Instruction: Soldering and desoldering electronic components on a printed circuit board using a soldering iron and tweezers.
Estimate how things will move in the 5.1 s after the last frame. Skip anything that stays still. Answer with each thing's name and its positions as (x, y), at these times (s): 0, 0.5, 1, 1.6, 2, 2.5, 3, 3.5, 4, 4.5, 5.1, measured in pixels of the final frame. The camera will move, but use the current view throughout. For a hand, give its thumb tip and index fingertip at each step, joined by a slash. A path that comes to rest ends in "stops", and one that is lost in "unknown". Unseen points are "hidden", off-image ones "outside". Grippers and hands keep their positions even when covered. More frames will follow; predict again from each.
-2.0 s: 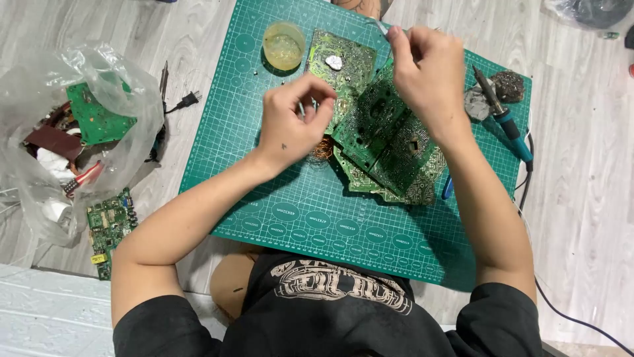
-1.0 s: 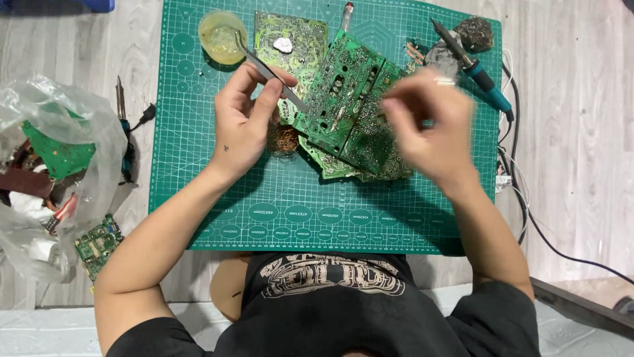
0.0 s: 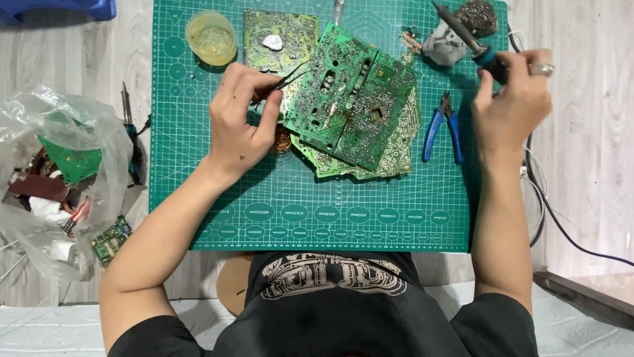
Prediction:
curved metal tweezers: (277, 85) (275, 82) (276, 83) (277, 83) (281, 85) (284, 88) (286, 89) stops
teal-handled soldering iron: (481, 53) (442, 86) (441, 87) (447, 79) (446, 107) (449, 101) (450, 103) (451, 102) (466, 103) stops
right hand: (488, 72)/(498, 58) (462, 84)/(454, 70) (463, 88)/(454, 68) (459, 74)/(487, 74) (453, 85)/(468, 95) (467, 78)/(467, 90) (468, 80)/(469, 90) (458, 84)/(463, 92) (470, 82)/(482, 98) (471, 81)/(482, 98) (469, 86)/(481, 100)

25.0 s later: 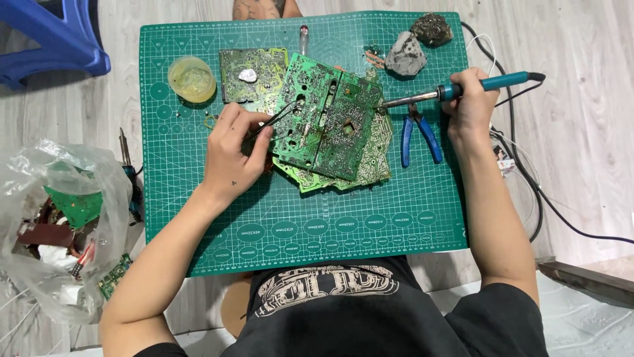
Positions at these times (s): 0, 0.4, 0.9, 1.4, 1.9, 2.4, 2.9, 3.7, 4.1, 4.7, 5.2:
teal-handled soldering iron: (451, 92) (451, 88) (452, 89) (453, 87) (454, 86) (453, 88) (443, 82) stops
right hand: (458, 75)/(462, 85) (454, 70)/(461, 83) (456, 72)/(462, 83) (457, 70)/(463, 81) (459, 68)/(464, 81) (470, 62)/(469, 82) (460, 63)/(455, 75) stops

